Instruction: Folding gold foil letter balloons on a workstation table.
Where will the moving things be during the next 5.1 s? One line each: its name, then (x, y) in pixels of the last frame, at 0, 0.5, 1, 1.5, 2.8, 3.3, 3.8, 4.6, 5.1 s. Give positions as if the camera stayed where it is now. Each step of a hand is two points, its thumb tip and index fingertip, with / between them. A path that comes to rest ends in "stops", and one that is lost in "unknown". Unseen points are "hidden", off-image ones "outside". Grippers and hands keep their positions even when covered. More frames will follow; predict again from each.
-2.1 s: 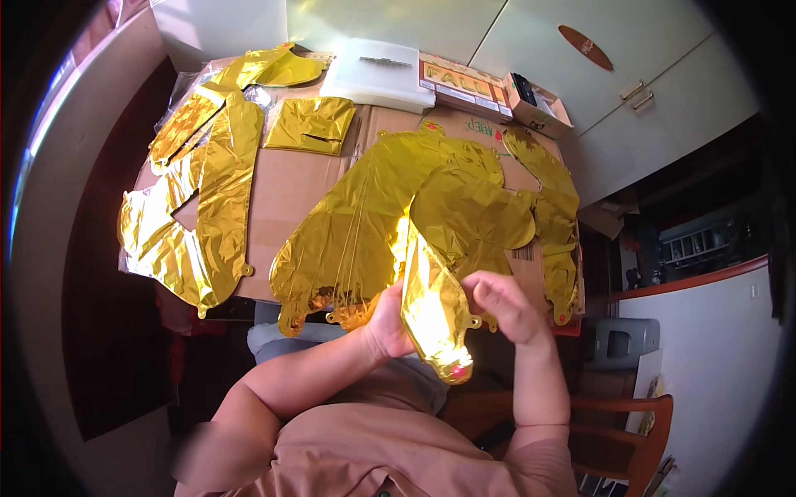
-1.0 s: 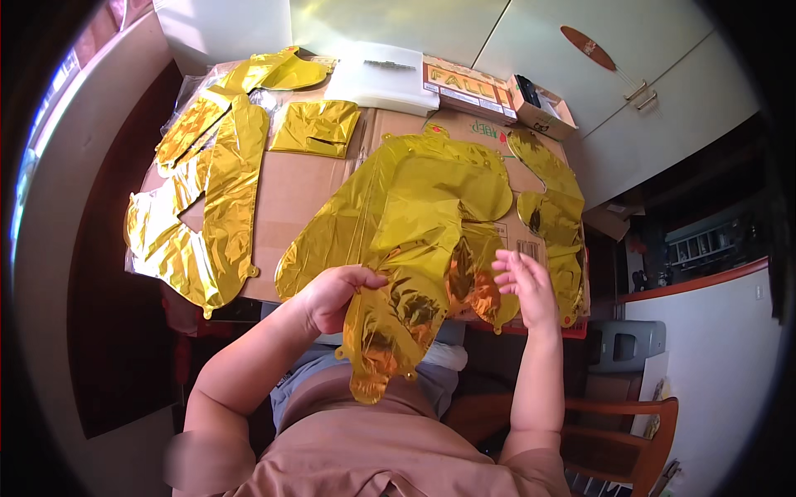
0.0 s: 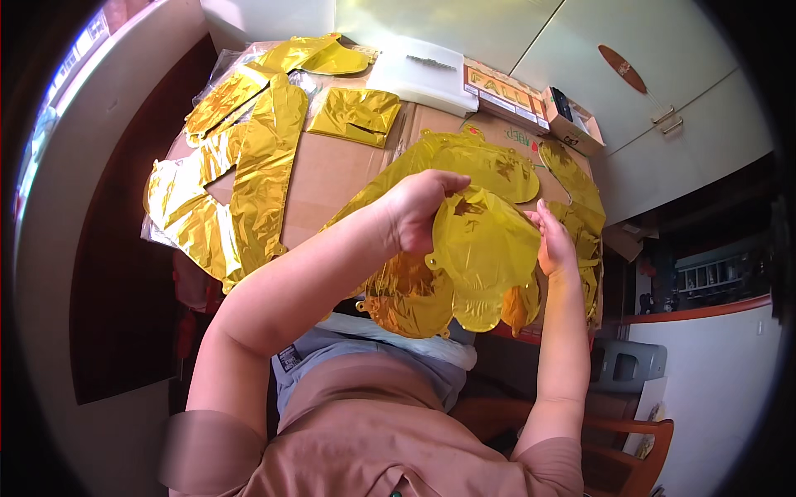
gold foil letter F balloon: (479, 224) (472, 226) (452, 234) (458, 238) (446, 216) (441, 217) (434, 224) (444, 213) (596, 77)
left hand: (470, 176)/(482, 191) (434, 213)/(449, 227) (415, 278)/(426, 291) (417, 273)/(442, 285) (396, 274)/(386, 232) (394, 289)/(385, 233) (390, 287)/(382, 231) (399, 297)/(390, 239) (461, 121)/(450, 110)
right hand: (543, 199)/(524, 214) (547, 222)/(507, 247) (531, 201)/(520, 211) (512, 193)/(505, 217) (516, 163)/(520, 171) (509, 164)/(513, 171) (511, 162)/(514, 168) (526, 154)/(530, 159) (730, 174)/(720, 136)

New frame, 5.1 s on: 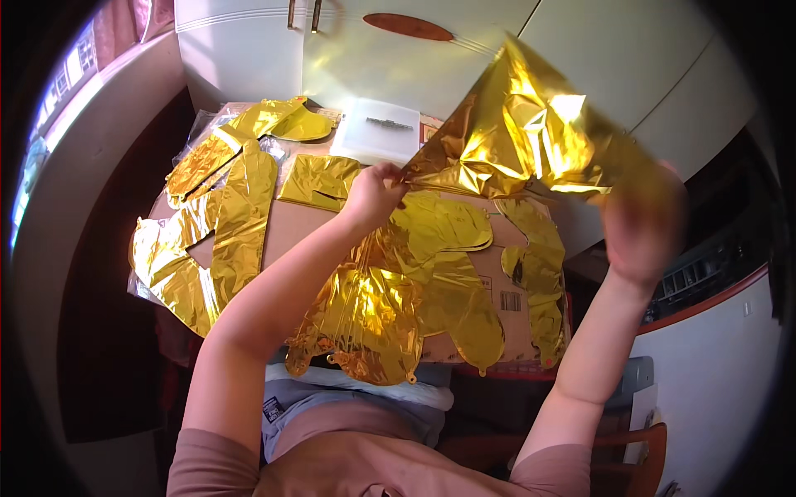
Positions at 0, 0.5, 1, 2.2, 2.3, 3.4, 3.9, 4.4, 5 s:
gold foil letter F balloon: (522, 137) (401, 266) (394, 284) (489, 270) (488, 270) (414, 275) (423, 284) (407, 279) (413, 284)
left hand: (411, 184)/(402, 174) (371, 206)/(396, 235) (365, 252)/(365, 251) (389, 339)/(443, 344) (402, 354)/(442, 348) (390, 354)/(390, 335) (422, 374)/(424, 364) (389, 323)/(388, 295) (401, 282)/(413, 260)
right hand: (656, 200)/(645, 166) (432, 344)/(426, 343) (443, 352)/(437, 345) (536, 200)/(533, 198) (522, 204)/(520, 203) (476, 293)/(483, 276) (503, 369)/(506, 357) (409, 400)/(410, 366) (451, 262)/(437, 267)

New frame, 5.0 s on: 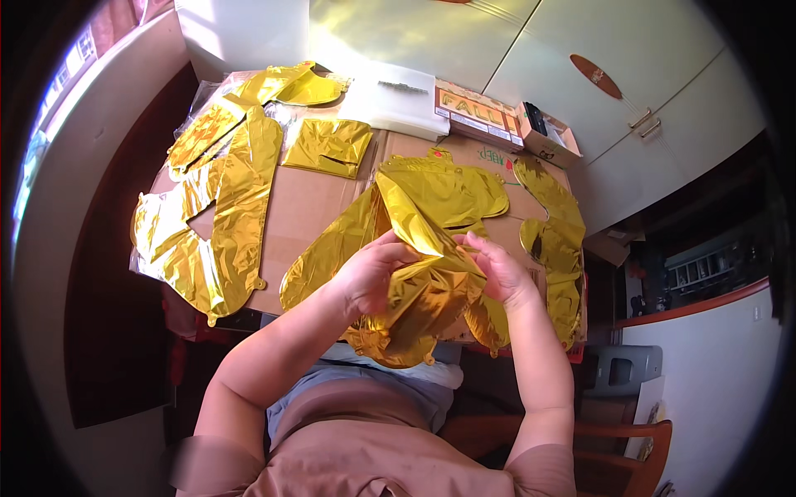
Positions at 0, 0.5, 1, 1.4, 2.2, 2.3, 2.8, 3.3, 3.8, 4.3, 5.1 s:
gold foil letter F balloon: (429, 255) (419, 251) (425, 246) (423, 231) (417, 246) (414, 248) (402, 256) (409, 251) (411, 259) (407, 256) (408, 248)
left hand: (416, 252)/(431, 228) (394, 284)/(376, 259) (393, 303)/(394, 267) (384, 282)/(383, 251) (367, 374)/(346, 342) (381, 365)/(367, 335) (385, 343)/(393, 336) (378, 339)/(393, 336) (365, 330)/(376, 330) (387, 342)/(397, 334) (381, 331)/(384, 330)
right hand: (471, 233)/(457, 237) (451, 216)/(464, 194) (468, 187)/(483, 192) (484, 177)/(493, 185) (453, 172)/(463, 154) (439, 182)/(446, 157) (433, 182)/(447, 162) (447, 348)/(439, 361) (425, 346)/(412, 338) (432, 316)/(404, 322) (409, 334)/(398, 325)

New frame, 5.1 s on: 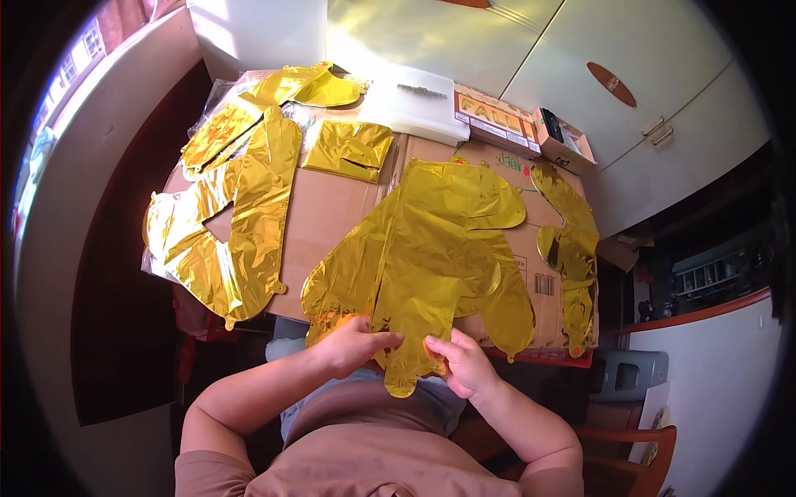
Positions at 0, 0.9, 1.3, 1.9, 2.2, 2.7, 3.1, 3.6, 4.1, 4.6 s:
gold foil letter F balloon: (429, 255) (431, 258) (430, 258) (430, 254) (433, 252) (421, 238) (428, 241) (430, 245) stops
left hand: (401, 336)/(404, 336) (400, 324)/(400, 330) (397, 321)/(400, 335) (391, 322)/(394, 334) (383, 319)/(386, 327) (378, 303)/(380, 309) (380, 315)/(380, 326) (388, 313)/(391, 321) (388, 310)/(384, 311) (354, 311)/(344, 276)
right hand: (428, 339)/(418, 330) (424, 334)/(416, 331) (422, 335)/(415, 332) (431, 327)/(421, 320) (499, 237)/(484, 243) (495, 225)/(476, 246) (516, 191)/(500, 191) (513, 197)/(515, 191) stops

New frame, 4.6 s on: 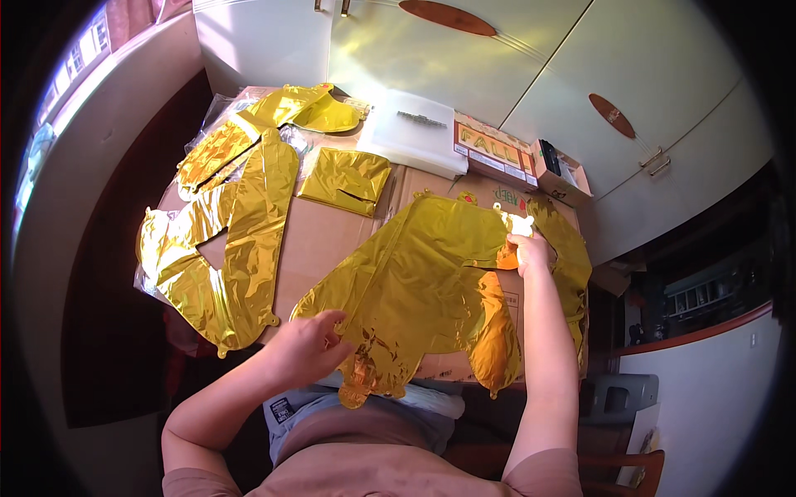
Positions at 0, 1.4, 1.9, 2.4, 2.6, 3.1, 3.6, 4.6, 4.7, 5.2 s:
left hand: (345, 348)/(336, 312) (387, 339)/(394, 305) (385, 337)/(392, 306) unknown
right hand: (507, 235)/(512, 225) (505, 234)/(509, 224) (511, 230)/(512, 224) (510, 231)/(511, 224) (509, 231)/(511, 223) (518, 225)/(518, 226) (460, 248)/(468, 225) (410, 195)/(428, 185) stops

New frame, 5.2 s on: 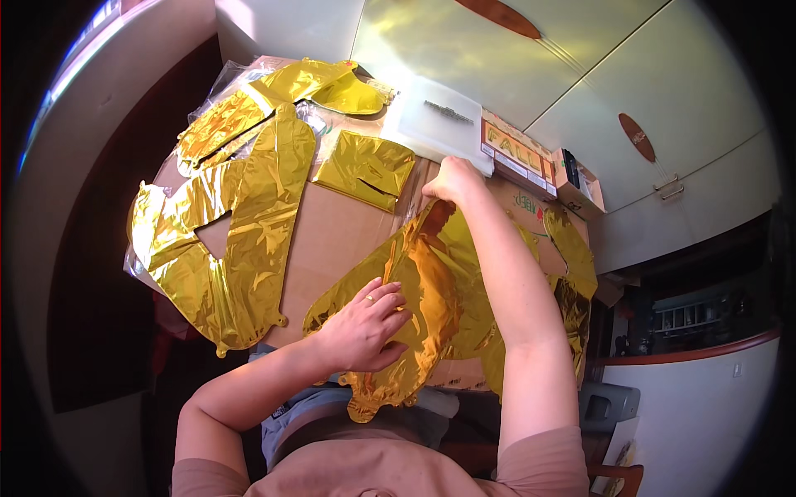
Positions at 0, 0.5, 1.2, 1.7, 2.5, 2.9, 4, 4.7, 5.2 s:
right hand: (431, 190)/(449, 185) (432, 189)/(444, 175) (477, 189)/(480, 181) (491, 218)/(496, 194) (493, 193)/(490, 182) (491, 188)/(487, 180) (489, 191)/(483, 181) (481, 250)/(484, 236) (414, 408)/(406, 402)

